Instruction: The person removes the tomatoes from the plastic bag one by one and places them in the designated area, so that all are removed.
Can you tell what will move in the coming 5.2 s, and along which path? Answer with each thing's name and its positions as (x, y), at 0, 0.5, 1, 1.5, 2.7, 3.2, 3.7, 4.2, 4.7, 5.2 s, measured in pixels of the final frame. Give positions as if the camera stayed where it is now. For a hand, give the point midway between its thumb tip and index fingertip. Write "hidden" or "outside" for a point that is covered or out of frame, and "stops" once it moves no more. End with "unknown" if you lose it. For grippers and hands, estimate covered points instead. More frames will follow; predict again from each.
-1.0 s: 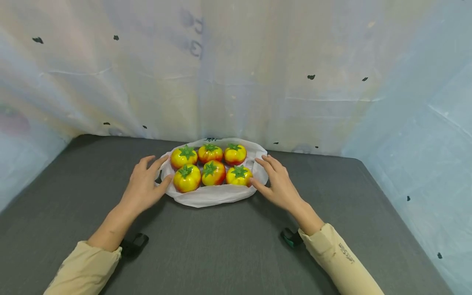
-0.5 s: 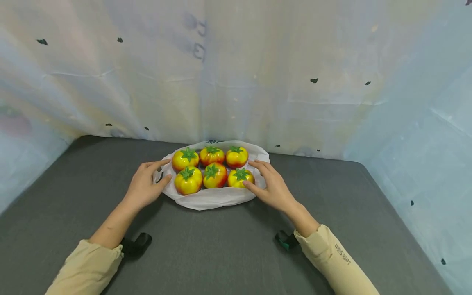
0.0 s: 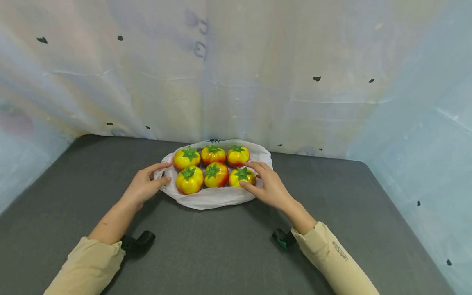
yellow-red tomato: (242, 178) (242, 178) (241, 178) (242, 177) (254, 164) (264, 159) (273, 154) (285, 154) (285, 159) (286, 161)
right hand: (240, 175) (238, 176) (237, 179) (238, 178) (250, 162) (260, 157) (270, 152) (283, 151) (283, 157) (284, 158)

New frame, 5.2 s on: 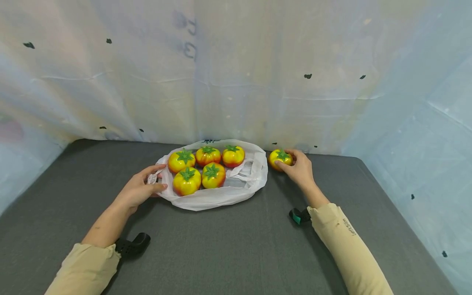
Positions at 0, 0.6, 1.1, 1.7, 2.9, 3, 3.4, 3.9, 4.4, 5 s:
right hand: (279, 156) (280, 155) (284, 154) (284, 149) (253, 144) (250, 144) (239, 148) (232, 151) stops

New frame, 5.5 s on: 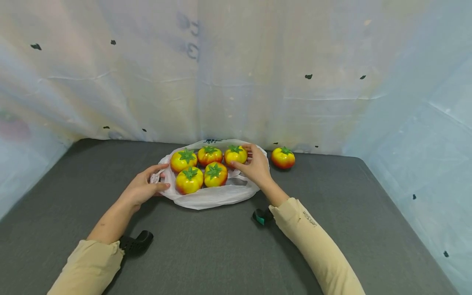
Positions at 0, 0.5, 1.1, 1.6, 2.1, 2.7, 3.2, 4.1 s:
yellow-red tomato: (236, 157) (239, 157) (246, 159) (255, 159) (265, 156) (276, 155) (289, 154) (304, 151)
right hand: (234, 155) (238, 157) (245, 159) (254, 159) (264, 157) (275, 155) (288, 153) (303, 151)

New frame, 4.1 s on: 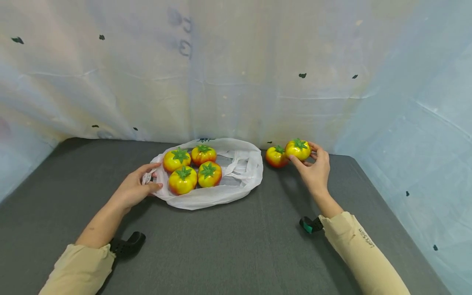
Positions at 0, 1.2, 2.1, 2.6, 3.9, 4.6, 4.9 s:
yellow-red tomato: (298, 150) (301, 158) (302, 160) stops
right hand: (297, 150) (301, 157) (303, 159) (307, 159) (287, 144) (257, 149) (243, 152)

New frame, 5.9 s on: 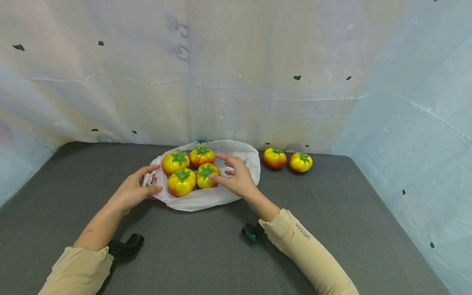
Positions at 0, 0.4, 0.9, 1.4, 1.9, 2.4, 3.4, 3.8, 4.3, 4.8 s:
yellow-red tomato: (208, 175) (208, 176) (208, 176) (208, 177) (209, 176) (212, 170) (230, 164) (239, 163) (248, 164) (255, 163)
right hand: (210, 166) (207, 169) (205, 173) (205, 174) (206, 173) (210, 167) (229, 163) (238, 162) (248, 162) (257, 161)

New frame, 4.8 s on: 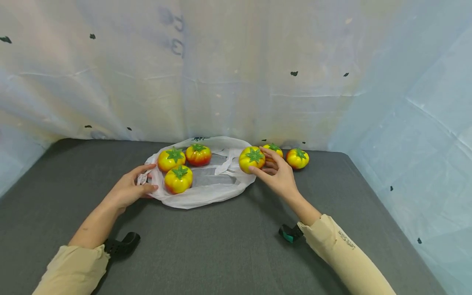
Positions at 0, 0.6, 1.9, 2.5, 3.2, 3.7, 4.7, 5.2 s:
yellow-red tomato: (251, 160) (260, 158) (287, 155) (296, 154) (308, 149) (314, 148) (323, 153) (325, 157)
right hand: (253, 158) (261, 157) (289, 154) (299, 151) (311, 145) (317, 145) (326, 150) (329, 154)

